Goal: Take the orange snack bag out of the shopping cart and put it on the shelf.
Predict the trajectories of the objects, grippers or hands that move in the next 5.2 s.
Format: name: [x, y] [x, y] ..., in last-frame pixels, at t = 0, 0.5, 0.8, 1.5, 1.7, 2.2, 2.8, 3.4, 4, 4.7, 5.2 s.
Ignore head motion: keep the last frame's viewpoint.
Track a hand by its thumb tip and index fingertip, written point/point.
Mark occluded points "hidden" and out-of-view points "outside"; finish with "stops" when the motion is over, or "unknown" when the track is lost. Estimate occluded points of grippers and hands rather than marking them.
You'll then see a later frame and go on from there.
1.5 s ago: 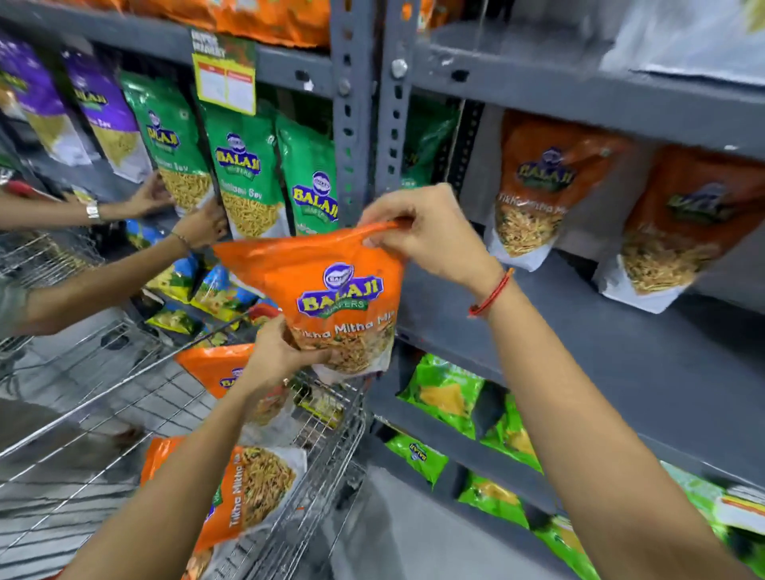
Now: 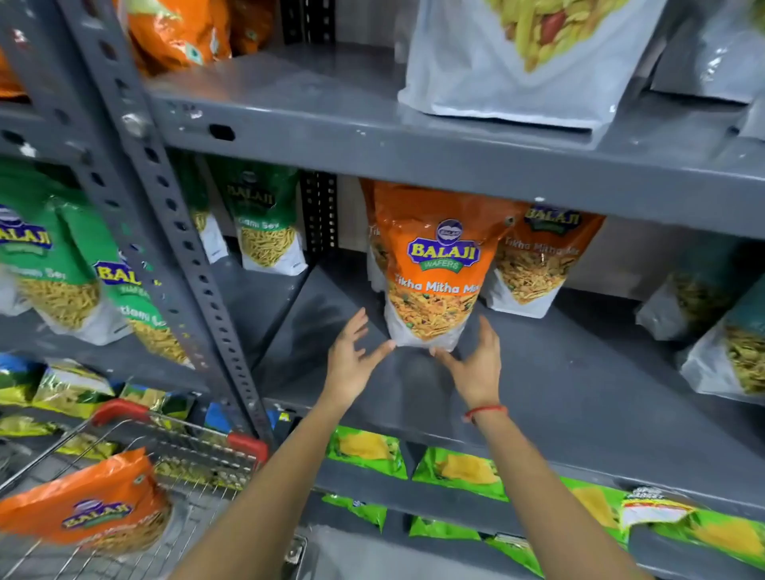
orange Balaji snack bag: [96, 508] [96, 508] [82, 512] [77, 520] [85, 464] [333, 374] [594, 314] [593, 298] [607, 293] stops
left hand: [393, 346]/[365, 313] [112, 523]/[103, 508] [63, 559]/[18, 551] outside/[35, 553] [116, 538]/[86, 515] [334, 460]/[302, 426] [563, 380]/[532, 340] [567, 353]/[537, 321] [300, 439]/[294, 424] outside outside
right hand: [430, 349]/[476, 319] [159, 494]/[171, 462] [117, 494]/[124, 460] [33, 483]/[47, 461] [52, 417]/[52, 407] [420, 388]/[433, 318] [576, 386]/[601, 341] [581, 358]/[605, 323] [345, 439]/[354, 413] outside outside

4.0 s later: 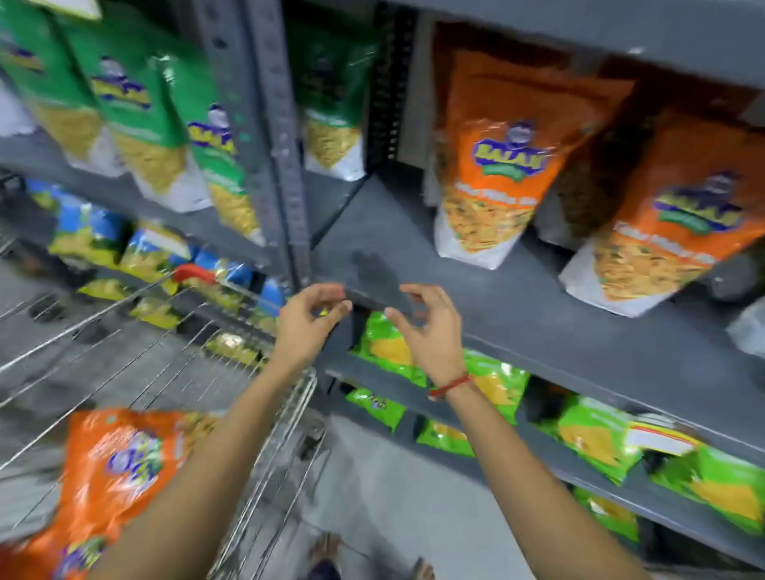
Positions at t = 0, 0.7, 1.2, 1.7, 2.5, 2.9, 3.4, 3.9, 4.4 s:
orange Balaji snack bag: [132, 464] [135, 457] [128, 448] [59, 312] [547, 235] [551, 218] stops
orange Balaji snack bag: [66, 556] [66, 556] [66, 556] [66, 556] [66, 556] [66, 556] [66, 556] [66, 556] [84, 531]
left hand: [347, 307]/[343, 296] [175, 497]/[175, 507] [191, 458]/[176, 460] [103, 375]/[90, 353] [475, 314]/[470, 280] [482, 303]/[479, 263] [288, 347]/[287, 335] [154, 501]/[162, 518] [143, 507]/[162, 515]
right hand: [387, 312]/[398, 293] [178, 449]/[177, 421] [202, 443]/[194, 421] [152, 394]/[182, 324] [510, 315]/[547, 266] [513, 315]/[557, 275] [351, 333]/[365, 313] [139, 448]/[145, 426] [161, 480]/[153, 451]

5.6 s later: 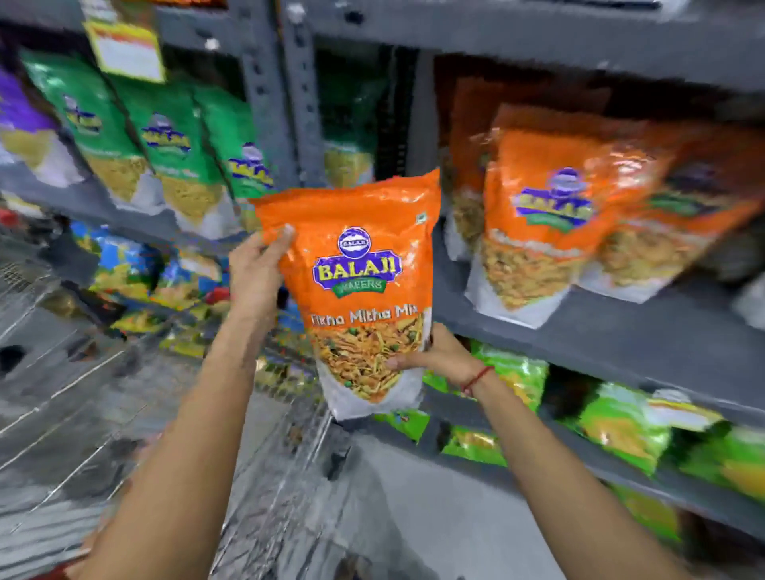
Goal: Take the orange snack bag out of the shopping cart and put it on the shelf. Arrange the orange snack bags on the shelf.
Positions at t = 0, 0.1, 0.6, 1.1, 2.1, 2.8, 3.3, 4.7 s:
orange Balaji snack bag: [471, 161] [471, 161] [471, 161] [471, 161] [471, 161] [458, 190] [447, 122] [447, 122]
orange Balaji snack bag: [550, 218] [550, 218] [550, 218] [550, 218] [550, 218] [550, 218] [542, 218] [428, 220]
orange Balaji snack bag: [359, 293] [416, 293] [748, 294] outside [763, 293] stops
left hand: [290, 230]/[298, 237] [356, 222]/[363, 227] [705, 198]/[669, 219] [757, 205]/[750, 209] [431, 229]/[436, 222] [416, 225]/[418, 229] [489, 286]/[486, 249] [554, 271]/[556, 261]
right hand: [388, 368]/[382, 331] [433, 368]/[431, 329] [701, 369]/[716, 322] [729, 352]/[747, 314] [428, 265]/[449, 250] [417, 257]/[435, 244] [539, 280]/[568, 275] [578, 282]/[618, 281]

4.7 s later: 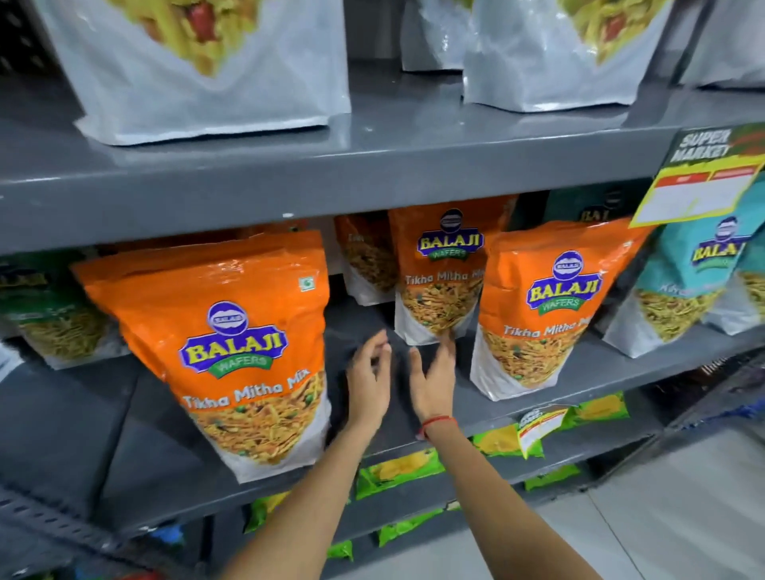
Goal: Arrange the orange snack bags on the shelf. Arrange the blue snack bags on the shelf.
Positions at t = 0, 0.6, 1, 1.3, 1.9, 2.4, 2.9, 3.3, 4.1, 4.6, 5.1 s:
orange Balaji snack bag: [445, 269] [435, 270] [486, 258] [486, 258] [486, 258] [486, 258] [486, 258] [486, 258] hidden hidden hidden
orange Balaji snack bag: [550, 309] [550, 309] [550, 309] [550, 309] [481, 318] [461, 321] stops
light blue Balaji snack bag: [691, 273] [691, 273] [691, 273] [691, 273] [691, 273] [691, 273] [691, 273] [692, 257] [674, 264] stops
light blue Balaji snack bag: [747, 281] [747, 281] [747, 281] [747, 281] [747, 281] [747, 281] [747, 281] [747, 281] [747, 281] outside [763, 247]
left hand: [387, 351]/[385, 336] [381, 325]/[384, 331] [371, 340]/[364, 331] [474, 373]/[453, 344] [464, 398]/[435, 360] [448, 402]/[397, 373] [636, 358]/[619, 323] [663, 318]/[604, 294] [661, 362]/[638, 338] [746, 319]/[712, 291] [723, 315]/[684, 291]
right hand: [413, 350]/[443, 330] [410, 345]/[429, 325] [415, 370]/[420, 345] [561, 369]/[576, 352] [496, 364]/[503, 339] [519, 367]/[527, 340] [711, 314]/[725, 307] [693, 292]/[698, 284] [705, 318]/[715, 303] outside outside

